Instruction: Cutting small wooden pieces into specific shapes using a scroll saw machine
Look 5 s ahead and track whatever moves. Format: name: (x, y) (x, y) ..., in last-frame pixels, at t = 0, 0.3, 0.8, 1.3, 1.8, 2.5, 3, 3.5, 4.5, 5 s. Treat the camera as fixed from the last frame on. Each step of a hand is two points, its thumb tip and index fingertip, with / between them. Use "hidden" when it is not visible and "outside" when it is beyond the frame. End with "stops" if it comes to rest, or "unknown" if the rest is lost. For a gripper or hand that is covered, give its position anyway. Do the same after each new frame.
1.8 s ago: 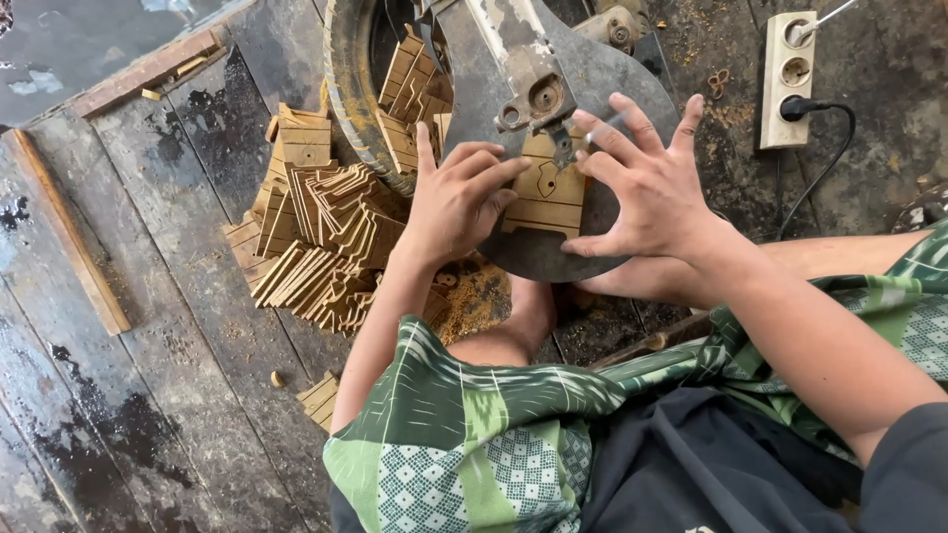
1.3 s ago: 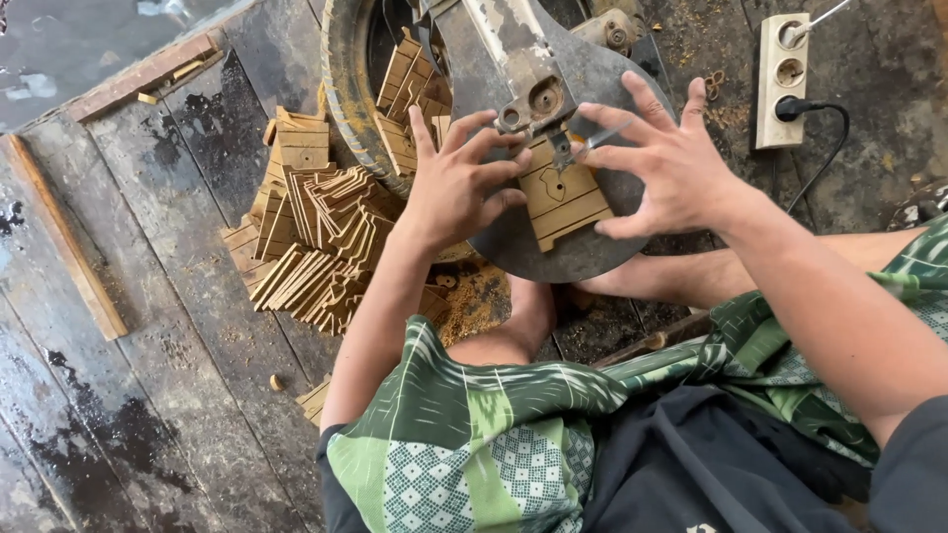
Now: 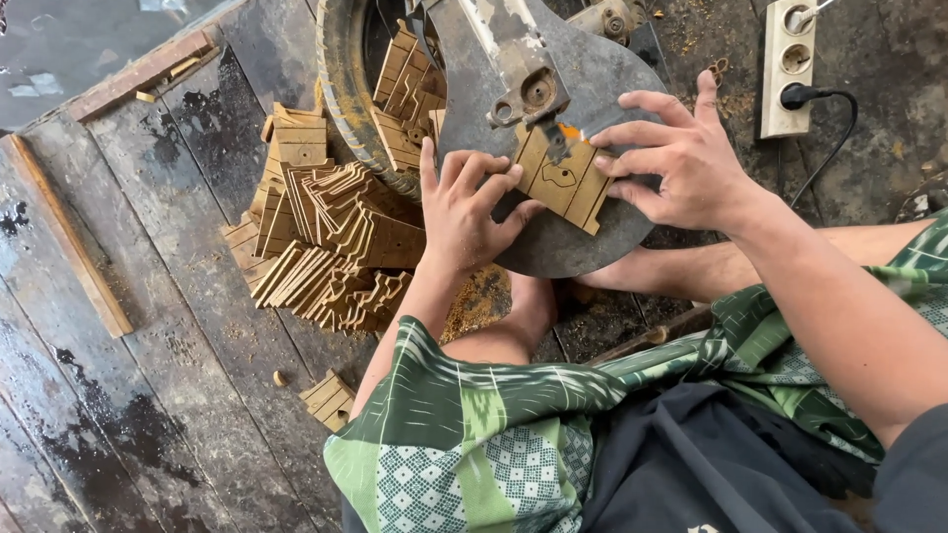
grooved wooden panel with shaped cutout: (563, 178) (561, 179) (560, 177) (553, 173) (550, 173) (549, 170) stops
left hand: (544, 201)/(518, 175) (576, 244)/(521, 164) (566, 243)/(524, 147) (545, 238)/(534, 135) (535, 230)/(538, 130) (539, 228)/(536, 128) (541, 232)/(529, 135) (524, 207)/(524, 159) (544, 211)/(512, 164) (546, 207)/(509, 169)
right hand: (609, 189)/(608, 180) (603, 198)/(609, 188) (592, 206)/(609, 202) (582, 221)/(600, 204) (575, 223)/(599, 205) (572, 218)/(596, 204) (577, 205)/(596, 197) (582, 199)/(599, 190) (587, 180)/(596, 175) (584, 170)/(594, 166)

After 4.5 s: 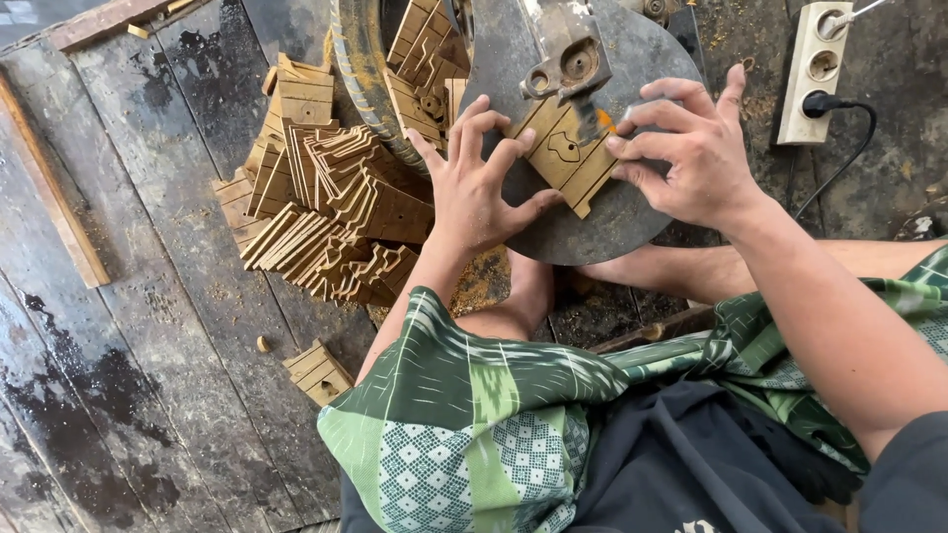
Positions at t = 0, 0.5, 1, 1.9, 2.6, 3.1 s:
left hand: (560, 195)/(533, 143) (562, 192)/(529, 148) (564, 188)/(524, 152) (556, 201)/(538, 153) (553, 226)/(532, 105) (542, 212)/(541, 87)
right hand: (607, 168)/(617, 163) (604, 157)/(615, 153) (607, 149)/(620, 151) (633, 160)/(621, 152) (661, 114)/(685, 91) (687, 129)/(708, 92)

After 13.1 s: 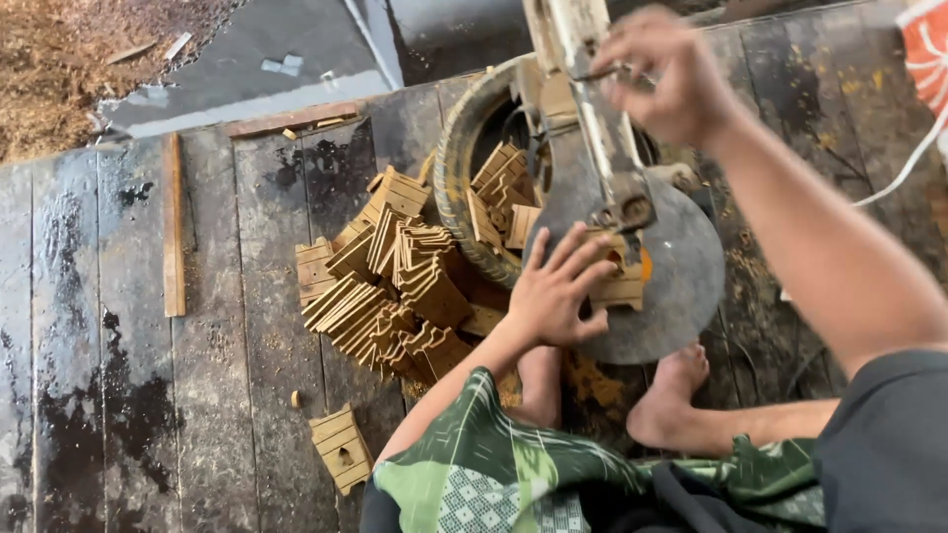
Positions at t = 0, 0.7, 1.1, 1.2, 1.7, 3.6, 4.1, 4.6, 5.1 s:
grooved wooden panel with shaped cutout: (615, 272) (638, 292) (642, 294) (640, 286) (665, 339) (322, 486) (325, 461) (337, 470) (337, 470)
grooved wooden panel with small drilled hole: hidden hidden hidden hidden hidden (445, 362) (445, 362) (445, 362) (485, 363)
left hand: (609, 322)/(616, 267) (627, 290)/(622, 271) (634, 323)/(614, 240) (627, 323)/(608, 240) (611, 324)/(598, 264) (303, 470)/(283, 459) (362, 437)/(303, 449) (454, 380)/(418, 375) (439, 395)/(444, 380)
right hand: (608, 87)/(594, 74) (627, 244)/(629, 226) (637, 261)/(648, 252) (635, 288)/(647, 262) (654, 317)/(675, 270) (788, 316)/(787, 341) (764, 363)/(778, 361) (785, 380)/(801, 374) (870, 407)/(884, 402)

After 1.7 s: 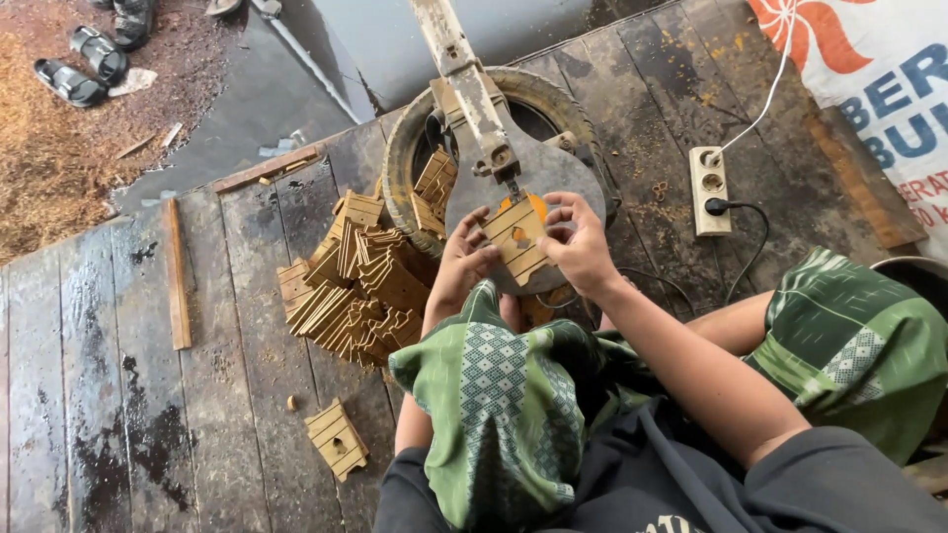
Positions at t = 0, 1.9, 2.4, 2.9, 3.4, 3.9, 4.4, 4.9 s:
grooved wooden panel with shaped cutout: (520, 237) (311, 458) (314, 440) (322, 441) stops
grooved wooden panel with small drilled hole: hidden (412, 342) (412, 342) (412, 342) (414, 305) (419, 202) (606, 164) (668, 166)
left hand: (501, 249)/(487, 207) (298, 456)/(280, 449) (351, 424)/(299, 441) (423, 356)/(391, 358) (400, 360)/(406, 349) (416, 212)/(381, 144) (539, 206)/(524, 177) (571, 435)/(567, 395)
right hand: (540, 241)/(549, 200) (646, 219)/(652, 240) (612, 247)/(620, 242) (624, 253)/(635, 246) (667, 247)/(676, 241) (530, 285)/(485, 211) (586, 225)/(612, 129) (646, 227)/(687, 134)

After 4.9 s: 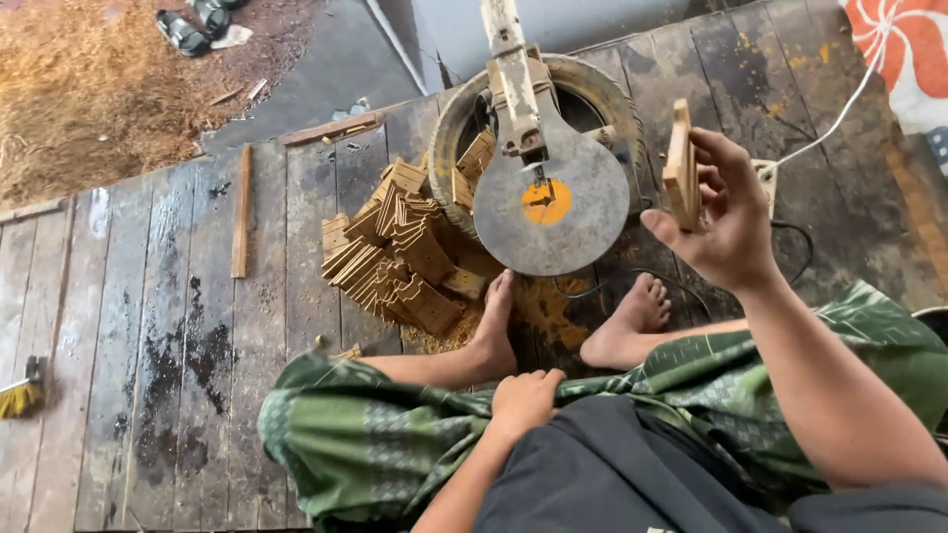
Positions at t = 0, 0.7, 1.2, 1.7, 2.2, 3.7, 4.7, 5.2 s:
grooved wooden panel with small drilled hole: (681, 166) (636, 135) (587, 165) (588, 169) (578, 177) (538, 207) (536, 207) (552, 208)
left hand: (557, 417)/(562, 379) (521, 181)/(504, 155) (533, 190)/(526, 172) (548, 193)/(555, 180) (545, 189)/(549, 182) (523, 220)/(499, 201) (530, 225)/(508, 197) (553, 207)/(547, 203)
right hand: (650, 222)/(701, 136) (672, 136)/(625, 108) (616, 157)/(575, 150) (614, 164)/(577, 154) (600, 178)/(569, 159) (549, 201)/(559, 216) (543, 228)/(562, 244) (573, 146)/(577, 160)

